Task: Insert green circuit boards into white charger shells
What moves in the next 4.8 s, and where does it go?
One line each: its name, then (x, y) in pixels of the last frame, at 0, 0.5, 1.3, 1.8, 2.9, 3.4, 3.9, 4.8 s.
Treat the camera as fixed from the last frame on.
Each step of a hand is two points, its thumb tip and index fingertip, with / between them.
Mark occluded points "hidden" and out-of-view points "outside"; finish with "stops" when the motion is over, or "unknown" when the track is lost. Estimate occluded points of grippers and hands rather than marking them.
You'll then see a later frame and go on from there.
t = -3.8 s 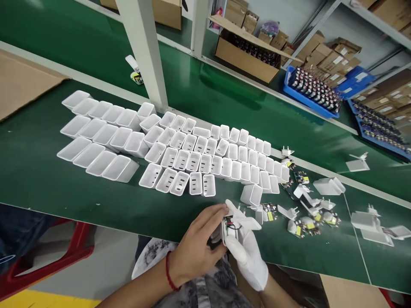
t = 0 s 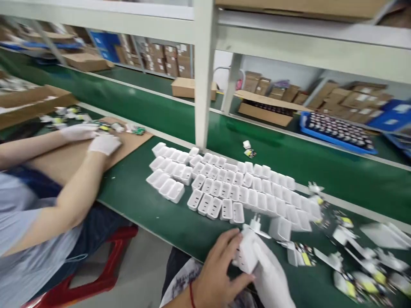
white charger shell with circuit board and plug cap: (247, 250) (251, 259) (241, 257) (265, 272) (247, 252) (245, 251) (246, 245) (256, 251)
black tweezers: hidden hidden hidden hidden hidden (257, 259) (263, 253) (280, 246)
left hand: (252, 282)/(243, 236) (256, 278)/(253, 235) (250, 268)/(240, 229) (275, 278)/(268, 250) (250, 255)/(258, 235) (249, 255)/(258, 236) (254, 247)/(259, 231) (246, 264)/(246, 236)
right hand: (251, 251)/(246, 239) (256, 246)/(244, 240) (257, 264)/(241, 260) (346, 244)/(340, 238) unknown

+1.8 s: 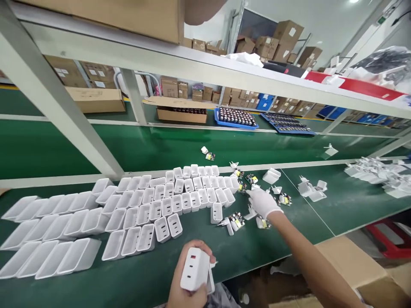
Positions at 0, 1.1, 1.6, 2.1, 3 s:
white charger shell with circuit board and plug cap: (196, 269) (176, 266) (175, 266) (173, 259) (198, 250)
black tweezers: hidden hidden (187, 264) (207, 245) (213, 231)
left hand: (202, 269)/(199, 246) (183, 264)/(181, 242) (182, 265)/(181, 243) (184, 253)/(180, 238) (194, 268)/(188, 242)

